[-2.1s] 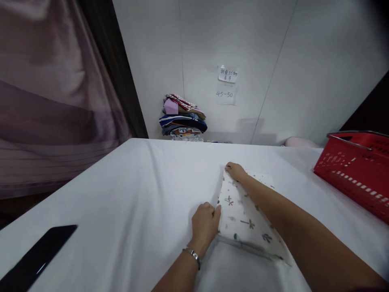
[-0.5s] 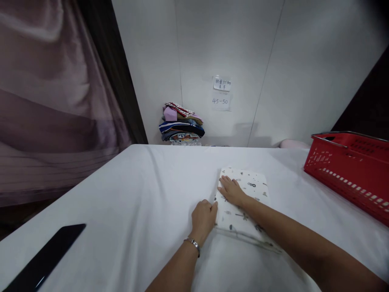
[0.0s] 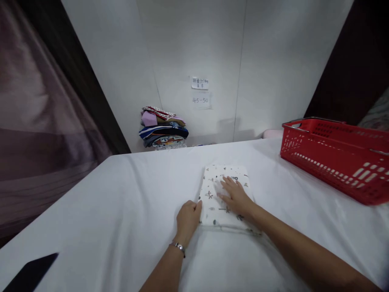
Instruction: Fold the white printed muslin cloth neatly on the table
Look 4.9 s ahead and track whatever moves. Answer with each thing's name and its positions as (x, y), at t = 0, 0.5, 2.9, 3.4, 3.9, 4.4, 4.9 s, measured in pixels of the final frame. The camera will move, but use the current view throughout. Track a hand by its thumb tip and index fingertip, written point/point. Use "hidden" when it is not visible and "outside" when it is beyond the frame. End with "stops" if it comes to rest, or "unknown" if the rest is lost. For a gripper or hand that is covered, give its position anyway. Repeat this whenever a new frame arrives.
white printed muslin cloth: (227, 195) (228, 195) (231, 202) (230, 196) stops
left hand: (200, 201)/(198, 216) (204, 204)/(201, 205) (236, 236)/(225, 213) (228, 203)/(220, 190) (217, 190)/(213, 182) (207, 173)/(204, 176) (206, 172)/(204, 176)
right hand: (221, 196)/(220, 182) (250, 207)/(245, 192) unknown

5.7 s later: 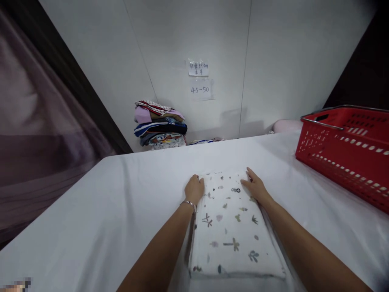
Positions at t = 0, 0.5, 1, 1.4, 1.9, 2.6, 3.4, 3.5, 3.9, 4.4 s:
white printed muslin cloth: (230, 213) (230, 201) (229, 203) (230, 203) (230, 211) (231, 210) (234, 220) (242, 220) (244, 215) (241, 213)
left hand: (202, 178)/(199, 178) (201, 175)/(197, 174) (221, 204)/(215, 189) (220, 202)/(215, 189) (203, 262)/(215, 244) (206, 239)/(205, 230) (220, 215)/(217, 202) (221, 205)/(218, 192) (215, 194)/(212, 184) (203, 186)/(201, 184)
right hand: (242, 178)/(247, 167) (240, 172)/(240, 160) (233, 218)/(231, 201) (237, 235)/(233, 216) (276, 243)/(262, 222) (272, 225)/(267, 208) (245, 232)/(239, 209) (231, 256)/(223, 226) (228, 270)/(217, 240) (230, 269)/(219, 244)

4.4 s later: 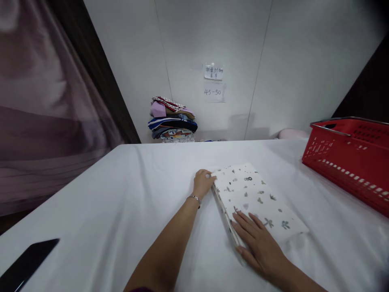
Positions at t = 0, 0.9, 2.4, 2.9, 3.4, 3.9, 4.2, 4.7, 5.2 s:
left hand: (214, 177)/(212, 175) (210, 174)/(212, 174) (230, 169)/(228, 168) (229, 166)/(228, 168) (237, 164)/(235, 166) (243, 180)/(240, 173) (241, 189)/(235, 178) (239, 187)/(234, 177) (232, 215)/(231, 207)
right hand: (240, 248)/(231, 225) (241, 256)/(229, 238) (235, 261)/(225, 239) (232, 253)/(223, 241) (231, 248)/(222, 240) (235, 267)/(221, 241) (245, 260)/(232, 227) (270, 211)/(269, 196) (282, 210)/(279, 196)

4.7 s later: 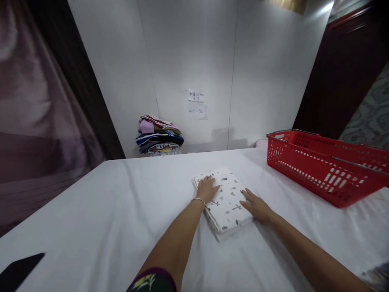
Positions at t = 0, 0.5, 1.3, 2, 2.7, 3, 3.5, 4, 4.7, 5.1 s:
white printed muslin cloth: (225, 198) (226, 199) (237, 198) (235, 197) (238, 198) (239, 204) stops
left hand: (218, 187)/(215, 180) (212, 207)/(212, 203) (201, 193)/(206, 191) (197, 192)/(204, 190) (204, 190)/(204, 189) (204, 212)/(203, 212) (213, 192)/(209, 194) (211, 189)/(208, 194) (220, 188)/(218, 181) (214, 185)/(210, 182)
right hand: (242, 202)/(242, 192) (251, 200)/(250, 191) (253, 238)/(246, 223) (250, 237)/(243, 225) (258, 238)/(246, 225) (279, 246)/(266, 232) (274, 248)/(265, 232) (271, 247)/(264, 231) (247, 198)/(249, 189) (260, 200)/(264, 192)

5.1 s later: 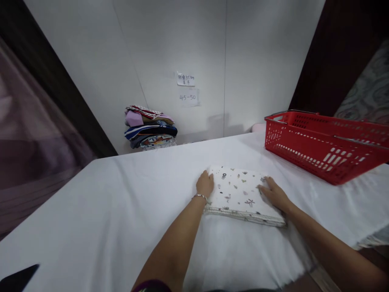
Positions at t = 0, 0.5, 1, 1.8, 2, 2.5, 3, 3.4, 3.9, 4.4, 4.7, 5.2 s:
white printed muslin cloth: (240, 191) (234, 192) (201, 188) stops
left hand: (212, 175)/(208, 172) (206, 175)/(200, 178) (174, 180)/(166, 184) (176, 194)/(168, 190) (177, 195)/(169, 191) (179, 196)/(169, 189) (193, 213)/(195, 207) (188, 212)/(188, 215) (188, 199)/(183, 188) (172, 183)/(169, 184) (173, 180)/(169, 185) (171, 183)/(169, 188)
right hand: (259, 185)/(262, 177) (256, 188)/(258, 174) (223, 177)/(222, 167) (233, 188)/(239, 196) (229, 194)/(239, 197) (232, 192)/(233, 191) (225, 204)/(222, 202) (227, 206)/(226, 208) (212, 212)/(204, 196) (213, 215)/(204, 201) (215, 216)/(204, 204) (215, 215)/(205, 204)

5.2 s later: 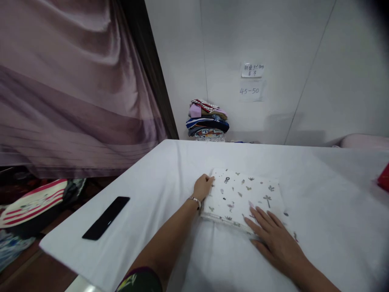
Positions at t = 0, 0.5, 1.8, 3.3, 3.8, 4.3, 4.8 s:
white printed muslin cloth: (244, 198) (245, 199) (240, 206) (238, 209) (238, 204) (241, 200) (241, 200)
left hand: (213, 178)/(211, 182) (205, 201)/(200, 209) (205, 210)/(202, 215) (203, 211)/(200, 215) (204, 208)/(203, 215) (205, 206)/(204, 214) (205, 210)/(205, 216)
right hand: (255, 238)/(245, 219) (256, 238)/(246, 218) (210, 213)/(208, 210) (208, 211)/(208, 214) (215, 226)/(207, 215) (297, 235)/(294, 223) (295, 237)/(288, 223)

